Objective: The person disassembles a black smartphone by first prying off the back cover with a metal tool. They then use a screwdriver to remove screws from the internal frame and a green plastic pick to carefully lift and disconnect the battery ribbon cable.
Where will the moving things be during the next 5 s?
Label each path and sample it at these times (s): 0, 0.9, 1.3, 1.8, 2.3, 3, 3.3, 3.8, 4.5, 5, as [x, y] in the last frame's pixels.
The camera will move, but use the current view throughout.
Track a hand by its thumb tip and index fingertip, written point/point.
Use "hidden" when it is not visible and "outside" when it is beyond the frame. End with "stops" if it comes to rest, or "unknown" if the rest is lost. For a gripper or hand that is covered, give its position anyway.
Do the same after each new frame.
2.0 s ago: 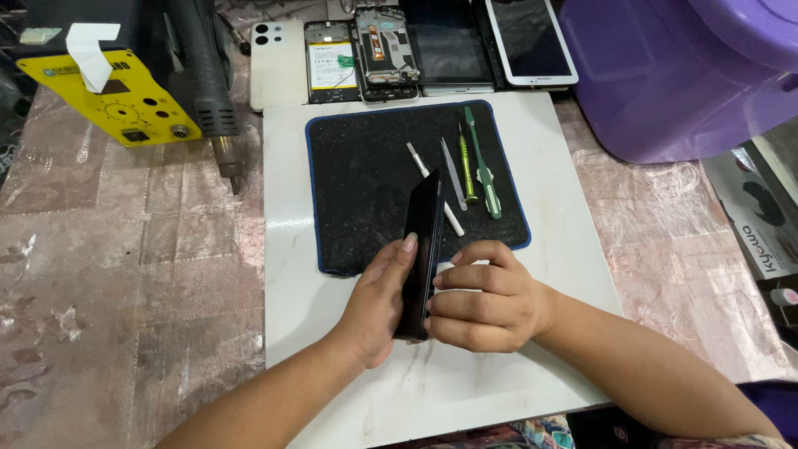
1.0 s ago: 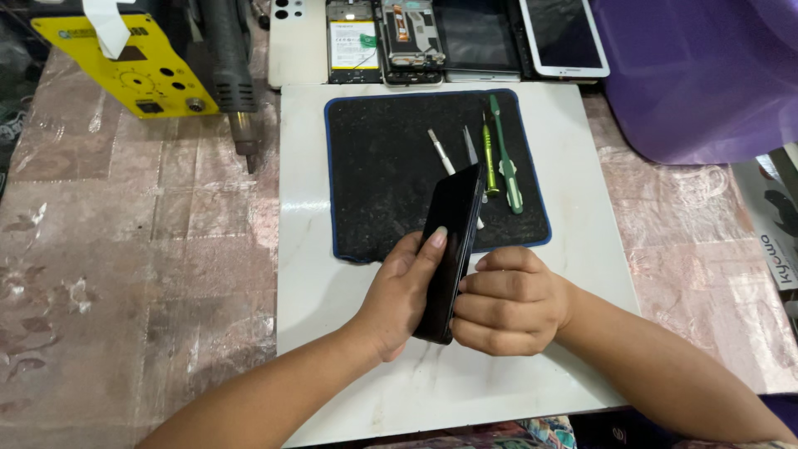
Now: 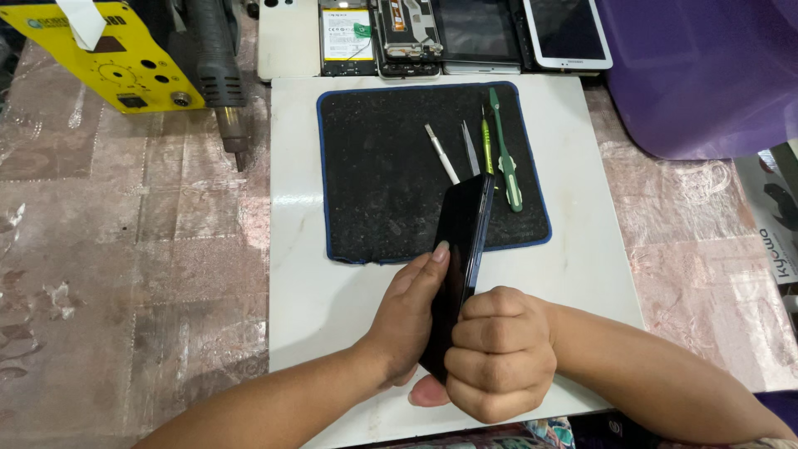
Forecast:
black smartphone: [459, 274] [471, 284] [469, 301] [474, 307] [462, 310] [467, 308] [467, 304] [465, 312] [479, 301] [450, 302]
left hand: [441, 246]/[464, 281] [454, 256]/[479, 276] [458, 259]/[489, 290] [472, 273]/[494, 300] [462, 281]/[493, 292] [467, 284]/[474, 306] [465, 280]/[464, 305] [464, 290]/[468, 310] [477, 301]/[497, 281] [454, 246]/[475, 277]
right hand: [411, 380]/[457, 379] [425, 407]/[460, 371] [453, 353]/[478, 318] [469, 357]/[503, 282] [502, 322]/[504, 240] [523, 315]/[519, 228] [517, 305]/[514, 218] [518, 266]/[516, 216] [579, 217]/[526, 208] [467, 302]/[473, 242]

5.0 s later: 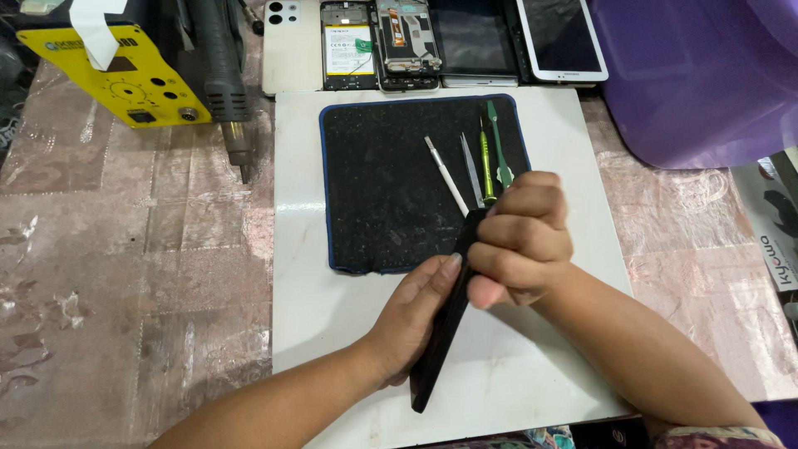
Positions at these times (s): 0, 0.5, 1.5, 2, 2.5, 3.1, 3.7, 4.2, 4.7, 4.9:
black smartphone: [449, 312] [442, 298] [455, 247] [506, 309] [493, 298] [503, 311] [499, 302] [495, 302] [488, 296] [490, 289]
left hand: [452, 256]/[474, 287] [438, 253]/[477, 266] [444, 269]/[463, 259] [492, 383]/[466, 229] [491, 362]/[457, 235] [499, 382]/[471, 254] [496, 381]/[472, 247] [485, 380]/[476, 248] [490, 376]/[476, 245] [499, 367]/[480, 240]
right hand: [464, 313]/[470, 253] [415, 368]/[437, 313] [451, 380]/[465, 342] [581, 230]/[558, 264] [558, 221]/[529, 243] [597, 235]/[567, 265] [623, 354]/[552, 262] [615, 339]/[550, 287] [504, 416]/[535, 322] [502, 389]/[539, 324]

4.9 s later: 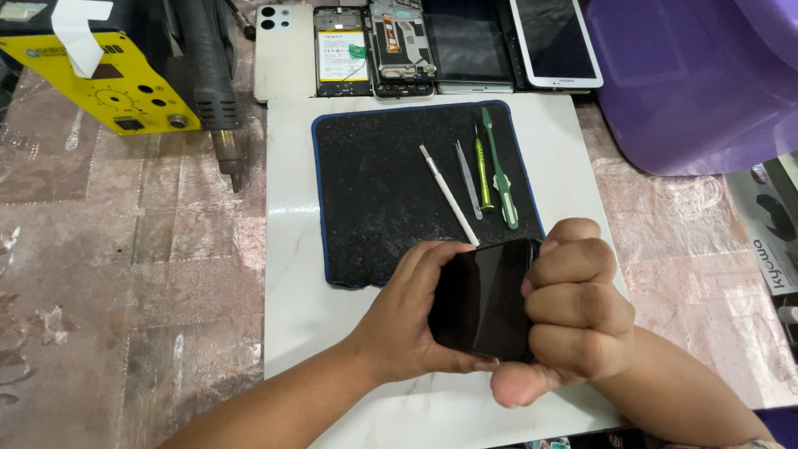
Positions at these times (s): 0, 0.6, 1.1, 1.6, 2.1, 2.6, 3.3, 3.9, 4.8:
black smartphone: [484, 301] [468, 320] [463, 321] [449, 319] [442, 292] [443, 288] [351, 247] [308, 219] [355, 215]
black mat with blue edge: [426, 191] [426, 191] [426, 191] [426, 191] [426, 191] [426, 191] [426, 191] [426, 196] [425, 258]
left hand: [493, 379]/[473, 249] [471, 321]/[480, 284] [460, 288]/[486, 284] [451, 273]/[478, 275] [435, 263]/[466, 261] [433, 272]/[455, 250] [313, 246]/[390, 235] [259, 212]/[349, 203] [326, 197]/[370, 189]
right hand: [496, 405]/[533, 338] [516, 265]/[526, 252] [509, 288]/[519, 256] [469, 338]/[480, 264] [403, 400]/[423, 327] [387, 422]/[404, 371] [368, 391]/[402, 378] [436, 291]/[418, 268] [428, 373]/[404, 341]

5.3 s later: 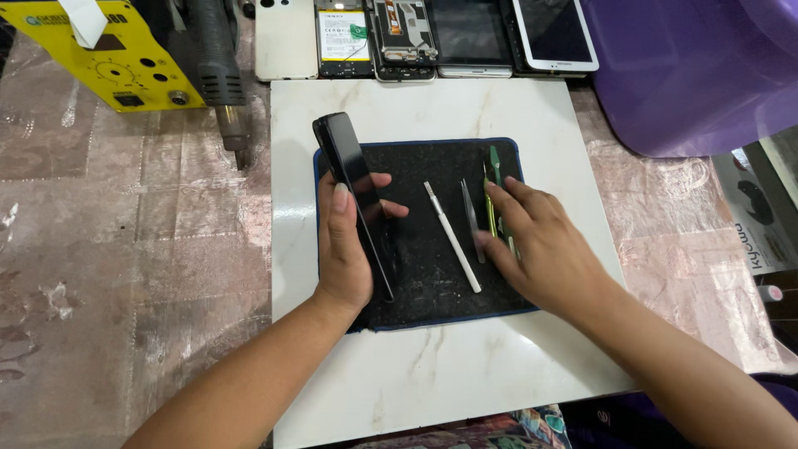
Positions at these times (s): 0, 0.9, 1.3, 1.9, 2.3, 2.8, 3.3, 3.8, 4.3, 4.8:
black smartphone: [363, 202] [367, 202] [404, 213] [401, 239] [409, 251] [416, 259] [416, 262] [409, 262] [407, 247] [300, 182]
white pen-shaped blade tool: [453, 237] [500, 221] [504, 206] stops
lime-green screwdriver: [490, 210] [512, 206] stops
green toothbrush: [499, 177] [520, 193] [528, 199] stops
left hand: [338, 187]/[369, 169] [350, 188]/[370, 167] [406, 231]/[396, 169] [406, 237]/[405, 160] [399, 227]/[427, 176] [405, 227]/[436, 203] [408, 229]/[436, 200] [396, 228]/[431, 203] [385, 232]/[414, 186] [240, 158]/[304, 137]
right hand: [480, 237]/[492, 181] [491, 198]/[485, 155] [456, 192]/[449, 161] [400, 215]/[415, 176] [393, 175]/[424, 172] [397, 168]/[427, 173] [405, 173]/[430, 169] [416, 187]/[431, 167] [404, 187]/[421, 148] [367, 234]/[369, 206]

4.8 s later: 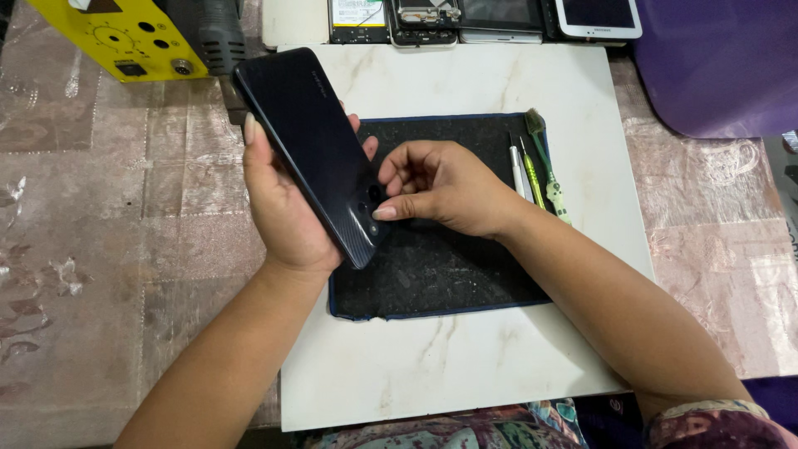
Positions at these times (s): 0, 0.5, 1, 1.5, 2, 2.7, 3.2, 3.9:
black smartphone: [312, 156] [308, 160] [309, 170] [359, 252] [418, 270] [441, 256] [457, 269] [460, 241]
left hand: [247, 129]/[317, 106] [209, 147]/[291, 89] [249, 214]/[275, 104] [380, 351]/[342, 162] [473, 334]/[415, 209] [496, 337]/[439, 246] [504, 344]/[475, 301] [503, 312]/[448, 233]
right hand: [382, 215]/[384, 185] [379, 223]/[395, 197] [387, 150]/[392, 186] [404, 132]/[396, 184] [413, 122]/[406, 176] [439, 111]/[414, 161] [457, 100]/[428, 175] [543, 143]/[561, 144]

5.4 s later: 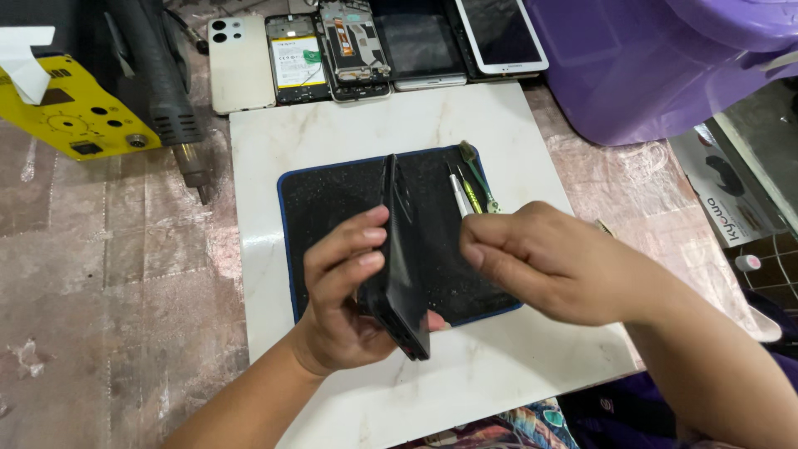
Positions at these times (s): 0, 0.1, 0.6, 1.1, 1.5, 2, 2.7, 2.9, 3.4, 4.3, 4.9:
black smartphone: [397, 259] [392, 257] [345, 211] [346, 223] [347, 225] [366, 231] [433, 287] [449, 263] [388, 247] [360, 234] [381, 229]
beige toothbrush and metal cutter: [605, 228] [605, 228] [605, 228] [605, 228] [605, 228] [605, 228] [605, 228] [605, 228] [605, 228] [514, 192] [507, 194]
left hand: [444, 333]/[381, 260] [443, 331]/[366, 245] [351, 252]/[295, 179] [292, 197]/[283, 168] [289, 190]/[275, 163] [307, 196]/[283, 171] [356, 427]/[394, 200] [336, 377]/[454, 257] [355, 292]/[416, 213] [330, 243]/[384, 192] [365, 276]/[398, 202]
right hand: [474, 246]/[488, 262] [462, 244]/[468, 249] [427, 277]/[399, 215] [434, 290]/[401, 250] [439, 285]/[405, 239] [439, 272]/[428, 226] [491, 168]/[481, 168] [522, 203]/[515, 152] [576, 237]/[592, 197] [508, 186]/[515, 177] [469, 215]/[488, 170]

